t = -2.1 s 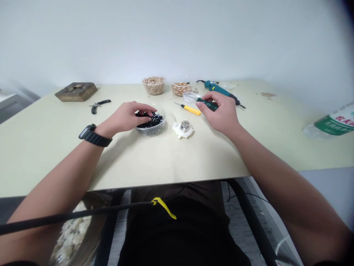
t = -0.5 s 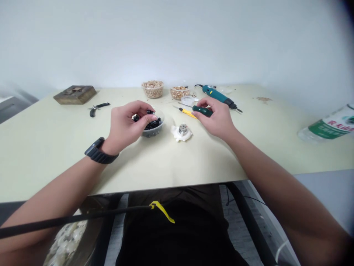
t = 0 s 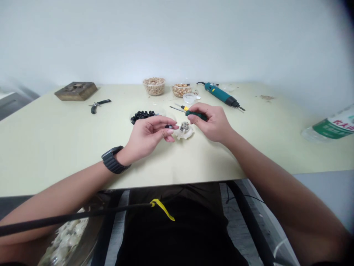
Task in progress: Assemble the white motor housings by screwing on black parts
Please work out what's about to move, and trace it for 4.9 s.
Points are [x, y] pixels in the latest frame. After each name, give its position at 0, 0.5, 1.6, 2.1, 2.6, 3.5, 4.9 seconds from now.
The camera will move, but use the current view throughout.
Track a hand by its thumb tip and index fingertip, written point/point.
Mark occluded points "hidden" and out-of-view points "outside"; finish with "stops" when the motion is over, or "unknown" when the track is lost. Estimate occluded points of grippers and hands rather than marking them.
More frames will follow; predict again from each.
green-handled screwdriver: [191, 114] [190, 118] [152, 155] [145, 152] [144, 150] [189, 121] [186, 128]
left hand: [181, 131]/[174, 124] [174, 129]/[168, 128] [166, 128]/[167, 129] unknown
right hand: [188, 117]/[188, 118] [183, 122]/[193, 123] [154, 157]/[140, 146] [145, 153]/[130, 139] [147, 150]/[131, 139] [180, 122]/[182, 123] [176, 130]/[177, 135]

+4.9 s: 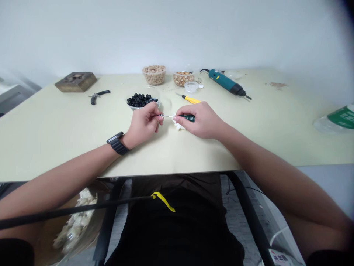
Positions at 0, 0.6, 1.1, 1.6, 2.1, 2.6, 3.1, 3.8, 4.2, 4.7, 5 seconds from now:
left hand: [164, 119]/[156, 119] [169, 118]/[156, 118] [168, 116]/[155, 117] [169, 118]/[156, 117] [171, 119]/[156, 118] stops
right hand: [175, 119]/[176, 125] [176, 117]/[184, 125] [176, 118]/[182, 121] [176, 118]/[183, 120] [178, 119]/[184, 117] [177, 117]/[183, 114] [179, 118]/[180, 113] [178, 117]/[180, 117] stops

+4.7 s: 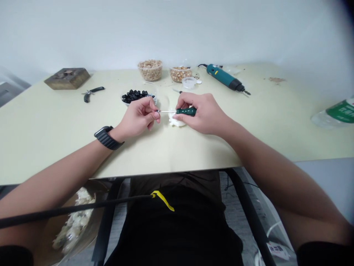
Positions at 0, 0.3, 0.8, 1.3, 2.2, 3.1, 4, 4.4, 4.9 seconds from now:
green-handled screwdriver: [181, 112] [182, 112] [181, 110] [181, 112] [180, 110] [180, 111] [179, 111] [184, 102] [182, 104]
right hand: [175, 117]/[179, 114] [174, 115]/[180, 114] [174, 115]/[178, 113] [178, 108]/[185, 118] [178, 114]/[175, 112] [176, 116]/[175, 111] [181, 114]/[172, 114] [179, 104]/[179, 107] [177, 106]/[177, 112]

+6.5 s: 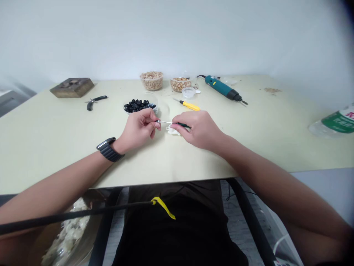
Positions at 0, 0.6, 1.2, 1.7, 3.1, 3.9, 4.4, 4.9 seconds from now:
left hand: [165, 126]/[154, 125] [169, 127]/[155, 125] [167, 116]/[156, 117] [166, 116]/[158, 117] [165, 119]/[156, 118] [158, 124]/[155, 123] [162, 124]/[154, 124] [160, 126]/[153, 126]
right hand: [171, 126]/[174, 131] [174, 124]/[173, 128] [170, 126]/[177, 125] [174, 123]/[179, 121] [174, 124]/[180, 122] [172, 128]/[180, 126] [173, 123]/[178, 122] [175, 125]/[174, 123]

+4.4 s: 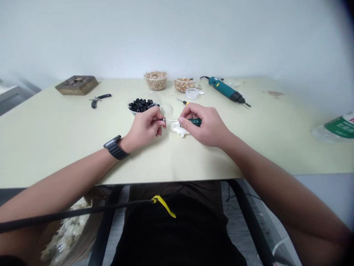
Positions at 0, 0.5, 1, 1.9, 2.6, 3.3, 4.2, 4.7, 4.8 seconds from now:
green-handled screwdriver: [188, 121] [184, 122] [183, 124] [184, 120] [184, 121] [190, 115] [179, 131] [190, 114] [189, 114]
small black part: [164, 120] [163, 121] [164, 123] [163, 121] [163, 122] [171, 124] [170, 128] [164, 119] [165, 118]
left hand: [166, 124]/[158, 123] [164, 126]/[158, 126] [168, 127]/[159, 127] [170, 126]/[158, 123] [161, 126]/[158, 126] [175, 127]/[165, 128] [180, 131]/[166, 132] [172, 123]/[159, 120] [172, 122]/[159, 119]
right hand: [178, 123]/[183, 122] [179, 125]/[178, 123] [180, 122]/[178, 119] [181, 125]/[179, 115] [182, 125]/[177, 118] [173, 119]/[183, 124] [179, 135]/[175, 133] [179, 117]/[189, 122] [178, 117]/[188, 122]

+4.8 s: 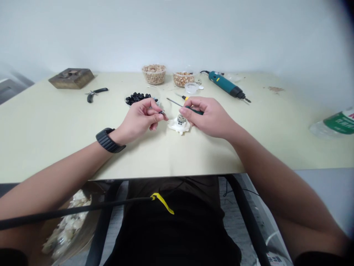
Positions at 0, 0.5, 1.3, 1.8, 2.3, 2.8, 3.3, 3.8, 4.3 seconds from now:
green-handled screwdriver: [187, 108] [184, 111] [184, 114] [184, 114] [182, 116] [185, 115] [184, 113] stops
right hand: [175, 111]/[186, 117] [178, 116]/[186, 118] [178, 118]/[186, 120] [178, 118]/[185, 120] [176, 121]/[185, 122] [176, 117]/[185, 120] [177, 118]/[184, 117] [173, 118]/[183, 116] [170, 113]/[183, 119]

